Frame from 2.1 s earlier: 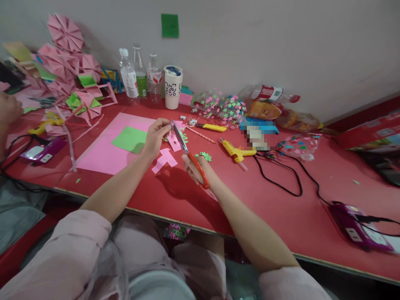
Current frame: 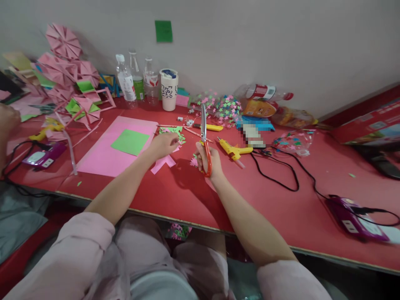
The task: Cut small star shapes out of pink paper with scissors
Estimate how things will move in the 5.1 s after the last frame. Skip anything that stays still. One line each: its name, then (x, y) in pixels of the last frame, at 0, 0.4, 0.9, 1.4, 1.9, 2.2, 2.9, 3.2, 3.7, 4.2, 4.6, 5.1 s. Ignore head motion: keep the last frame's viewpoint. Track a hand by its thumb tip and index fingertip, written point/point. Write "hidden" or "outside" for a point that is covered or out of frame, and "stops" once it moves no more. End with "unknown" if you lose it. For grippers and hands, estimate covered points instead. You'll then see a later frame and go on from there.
red-handled scissors: (206, 143) (203, 145) (199, 147) (202, 144) (206, 144) (206, 147) (199, 145) (200, 153) (196, 162) (194, 158) (197, 163) (196, 164)
pink paper strip with drawn stars: (159, 165) (159, 165) (169, 160) (180, 145) (183, 145) (182, 146) (167, 123) (165, 129) (161, 126) (158, 124) (163, 127) (162, 128)
left hand: (177, 143)/(176, 145) (159, 160)/(165, 154) (170, 153)/(173, 148) (174, 139)/(172, 135) (179, 141)/(177, 137) (189, 155)/(188, 159) (172, 127)/(175, 132) (174, 132)/(177, 135) (171, 130)/(173, 138) (169, 130)/(171, 137) (175, 132)/(175, 139) (174, 133)/(176, 141)
right hand: (195, 141)/(197, 154) (191, 143)/(196, 155) (188, 147)/(193, 157) (190, 150)/(195, 156) (194, 151)/(199, 157) (192, 152)/(197, 159) (187, 147)/(198, 159) (189, 157)/(198, 166) (185, 167)/(196, 175) (183, 162)/(194, 171) (186, 167)/(195, 176) (186, 164)/(194, 178)

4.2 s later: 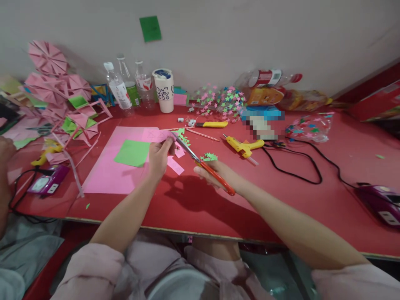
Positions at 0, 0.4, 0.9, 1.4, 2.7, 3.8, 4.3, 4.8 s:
red-handled scissors: (202, 164) (207, 169) (205, 170) stops
pink paper strip with drawn stars: (159, 135) (164, 138) (163, 138) (162, 138) (163, 142) (168, 148) (169, 148) (166, 145)
left hand: (171, 137)/(174, 145) (178, 139)/(179, 146) (177, 140)/(180, 148) (177, 140)/(181, 147) (172, 138)/(172, 145) (180, 138)/(180, 153) (181, 138)/(182, 154) (178, 139)/(181, 148)
right hand: (191, 170)/(204, 178) (195, 175)/(205, 183) (195, 172)/(205, 185) (195, 172)/(205, 183) (194, 175)/(204, 185) stops

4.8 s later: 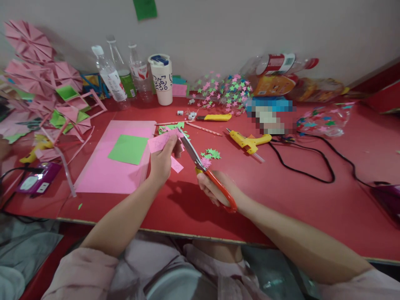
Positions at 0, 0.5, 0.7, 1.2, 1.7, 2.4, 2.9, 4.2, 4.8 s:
red-handled scissors: (204, 170) (212, 158) (213, 158) (224, 153) (205, 167) stops
pink paper strip with drawn stars: (162, 141) (187, 156) (193, 160) (196, 135) (168, 113) (171, 115) stops
left hand: (175, 133)/(179, 143) (192, 167)/(186, 171) (200, 173)/(195, 177) (193, 149)/(189, 156) (168, 131)/(165, 138) (170, 133)/(169, 139) stops
right hand: (193, 172)/(204, 187) (198, 167)/(207, 175) (199, 169)/(206, 174) (211, 155)/(213, 168) (194, 174)/(206, 182) (193, 177)/(203, 187) (193, 174)/(203, 186) stops

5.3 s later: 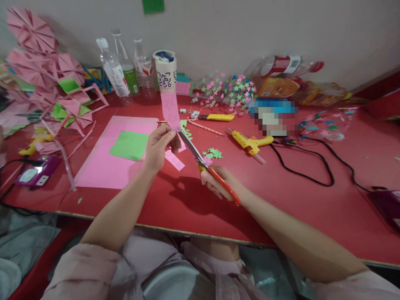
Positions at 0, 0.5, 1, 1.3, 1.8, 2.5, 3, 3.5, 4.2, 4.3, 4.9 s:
pink paper strip with drawn stars: (171, 111) (167, 115) (163, 119) (162, 121) (164, 123) (165, 123) (181, 109) (187, 114) (191, 123) stops
left hand: (175, 130)/(172, 139) (174, 131)/(172, 138) (179, 131)/(171, 140) (181, 134)/(177, 142) (182, 133)/(180, 143) (182, 136)/(181, 144) (174, 127)/(173, 135) stops

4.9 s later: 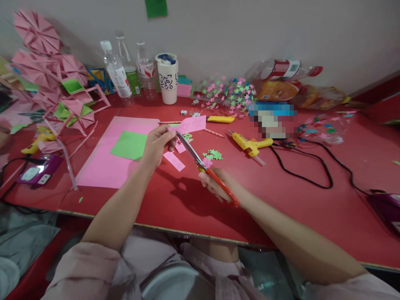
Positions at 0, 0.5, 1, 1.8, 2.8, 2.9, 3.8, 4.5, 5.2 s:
pink paper strip with drawn stars: (191, 125) (190, 125) (186, 114) (187, 113) (187, 114) (186, 114) (192, 123) (194, 134) (199, 134)
left hand: (175, 131)/(173, 137) (173, 130)/(172, 134) (177, 133)/(175, 139) (177, 134)/(174, 139) (180, 135)/(177, 140) (180, 135)/(177, 140) (174, 129)/(172, 138) (173, 134)/(169, 139) (181, 131)/(181, 140)

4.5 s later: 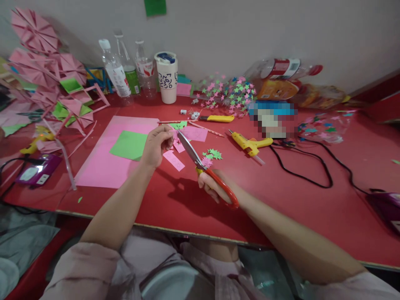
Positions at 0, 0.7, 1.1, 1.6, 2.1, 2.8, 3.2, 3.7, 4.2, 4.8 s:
pink paper strip with drawn stars: (194, 133) (198, 134) (193, 143) (193, 146) (192, 147) (193, 145) (188, 144) (188, 143) (196, 136) (198, 137)
left hand: (172, 133)/(169, 139) (180, 131)/(181, 140) (175, 131)/(172, 138) (174, 133)/(171, 138) (174, 134)/(170, 139) (176, 131)/(176, 136) (175, 131)/(174, 136) (175, 131)/(174, 136) (176, 133)/(175, 138) (179, 135)/(176, 141)

